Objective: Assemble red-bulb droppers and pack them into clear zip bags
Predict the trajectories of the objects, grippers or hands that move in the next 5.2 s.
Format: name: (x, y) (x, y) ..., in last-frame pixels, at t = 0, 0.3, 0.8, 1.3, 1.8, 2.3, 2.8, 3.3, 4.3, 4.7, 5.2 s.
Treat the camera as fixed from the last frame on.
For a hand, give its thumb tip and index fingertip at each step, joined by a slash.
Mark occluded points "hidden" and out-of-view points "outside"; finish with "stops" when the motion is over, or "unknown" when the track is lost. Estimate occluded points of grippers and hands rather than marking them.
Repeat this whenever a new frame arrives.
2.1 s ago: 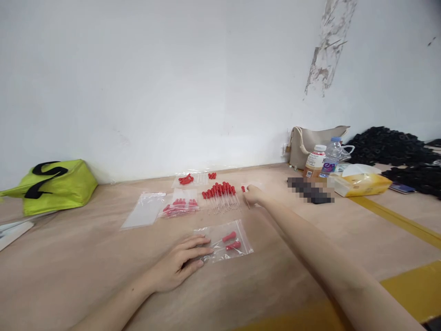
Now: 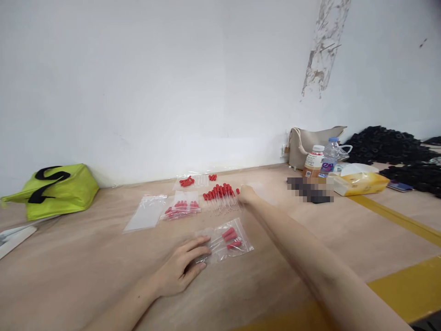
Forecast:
red-bulb dropper: hidden (239, 194) (258, 211) (260, 212) (250, 219) (239, 228) (228, 233) (221, 240) hidden hidden hidden
red-bulb dropper: hidden hidden hidden hidden hidden hidden hidden hidden (245, 200) (254, 220) (250, 227)
left hand: (202, 264)/(212, 254) (202, 264)/(215, 250) (202, 264)/(214, 250) (202, 264)/(214, 249) (202, 264)/(213, 250) (202, 265)/(214, 245) (203, 265)/(213, 246) (197, 258)/(214, 252) (201, 263)/(215, 248) stops

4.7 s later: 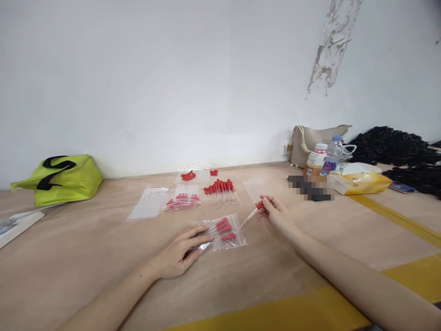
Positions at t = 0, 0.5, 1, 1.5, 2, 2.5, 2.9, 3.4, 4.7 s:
clear zip bag: (220, 233) (218, 232) (219, 231) (220, 232) (223, 232) (210, 238) (184, 204) (186, 199) (188, 196)
clear zip bag: (256, 188) (256, 188) (256, 188) (256, 188) (256, 188) (256, 188) (256, 188) (255, 191) (224, 231)
red-bulb dropper: (253, 213) (248, 220) (236, 227) (221, 235) hidden hidden hidden hidden hidden
left hand: (200, 250)/(214, 238) (200, 249)/(214, 238) (202, 248)/(214, 236) (201, 249)/(215, 236) (201, 246)/(211, 228) (204, 227)/(207, 226) (189, 196)/(188, 188) (190, 194)/(190, 187) (210, 251)/(220, 234)
right hand: (264, 198)/(262, 198) (260, 207)/(257, 208) (244, 226)/(244, 225) (242, 219)/(242, 217) (233, 219)/(231, 220) (224, 233)/(226, 233) (252, 198)/(252, 199) (260, 191)/(265, 189) (241, 237)/(251, 249)

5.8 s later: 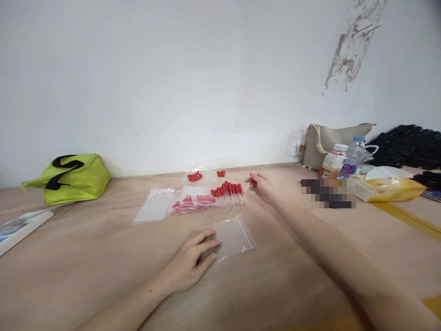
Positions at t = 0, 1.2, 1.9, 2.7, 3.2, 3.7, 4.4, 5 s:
clear zip bag: (229, 238) (235, 241) (234, 243) (235, 235) (236, 241) (234, 240) (237, 243) (234, 244)
red-bulb dropper: (248, 186) (260, 250) (244, 259) (245, 251) (242, 260) stops
red-bulb dropper: hidden hidden hidden hidden (248, 185) (250, 189) (263, 221) (241, 240)
right hand: (251, 173)/(250, 179) (262, 238)/(260, 231) (246, 251)/(245, 242) (258, 233)/(249, 234) (240, 185)/(244, 187) (248, 177)/(248, 180) (271, 205)/(274, 208) (251, 238)/(247, 240)

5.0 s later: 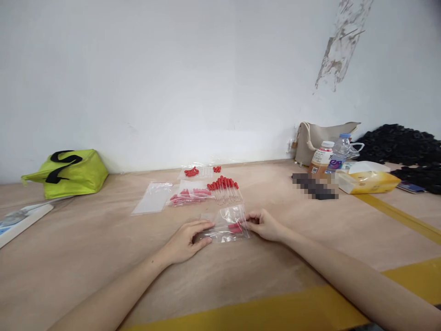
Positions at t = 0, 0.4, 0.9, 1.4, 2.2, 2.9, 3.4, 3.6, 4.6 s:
red-bulb dropper: (233, 225) (229, 233) (229, 233) (229, 233) (229, 233) hidden hidden hidden hidden
red-bulb dropper: hidden hidden (237, 189) (242, 188) (251, 209) (229, 227) (229, 226) (229, 226) hidden
red-bulb dropper: hidden hidden hidden hidden hidden hidden hidden (233, 186) (258, 198)
left hand: (211, 239)/(217, 225) (210, 235)/(216, 234) (205, 241)/(215, 233) (206, 241)/(215, 231) (208, 242)/(217, 226) (208, 242)/(216, 225) (208, 241)/(217, 228) stops
right hand: (242, 225)/(239, 227) (248, 196)/(249, 195) (235, 187)/(239, 188) (242, 189)/(243, 186) (254, 205)/(259, 202) (246, 222)/(244, 219) (235, 187)/(238, 185) (232, 188)/(236, 180) (257, 194)/(261, 188)

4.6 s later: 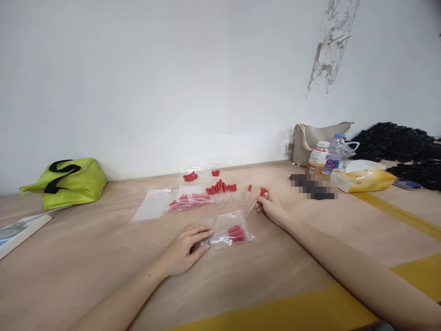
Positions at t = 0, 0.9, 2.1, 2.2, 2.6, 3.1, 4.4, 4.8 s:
clear zip bag: (227, 230) (224, 230) (226, 229) (226, 230) (226, 230) (225, 229) (227, 230) (253, 192)
red-bulb dropper: (257, 200) (229, 226) hidden hidden hidden hidden hidden hidden
red-bulb dropper: (248, 193) (248, 193) (262, 211) (262, 211) (248, 215) (234, 216) hidden hidden
left hand: (207, 246)/(216, 233) (208, 246)/(216, 228) (207, 245)/(216, 231) (207, 245)/(217, 232) (207, 245)/(217, 231) (206, 245)/(216, 230) (206, 243)/(217, 231) (161, 211)/(158, 207)
right hand: (256, 197)/(259, 190) (241, 223)/(234, 220) (265, 211)/(264, 212) (264, 211)/(263, 211) (248, 217)/(245, 216) (242, 217)/(240, 213) (234, 216)/(239, 219) (266, 185)/(265, 186)

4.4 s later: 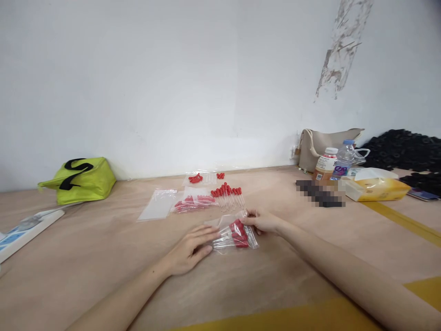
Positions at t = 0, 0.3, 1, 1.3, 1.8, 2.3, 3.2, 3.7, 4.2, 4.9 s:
clear zip bag: (233, 234) (259, 197) (264, 195) stops
clear zip bag: (158, 204) (161, 201) (189, 204) (204, 206) (228, 242) (228, 241) (227, 239) (228, 238) stops
red-bulb dropper: hidden hidden hidden hidden hidden (247, 186) (246, 227) (237, 237) (231, 237) (233, 236)
left hand: (210, 246)/(221, 234) (166, 212)/(164, 208) unknown
right hand: (239, 220)/(243, 223) (271, 190)/(270, 191) (276, 195)/(281, 195) (271, 197)/(273, 198) (245, 195)/(245, 197) (244, 187)/(245, 180) (253, 222)/(257, 219) (246, 237)/(251, 233) (238, 239)/(243, 237) (246, 196)/(246, 194)

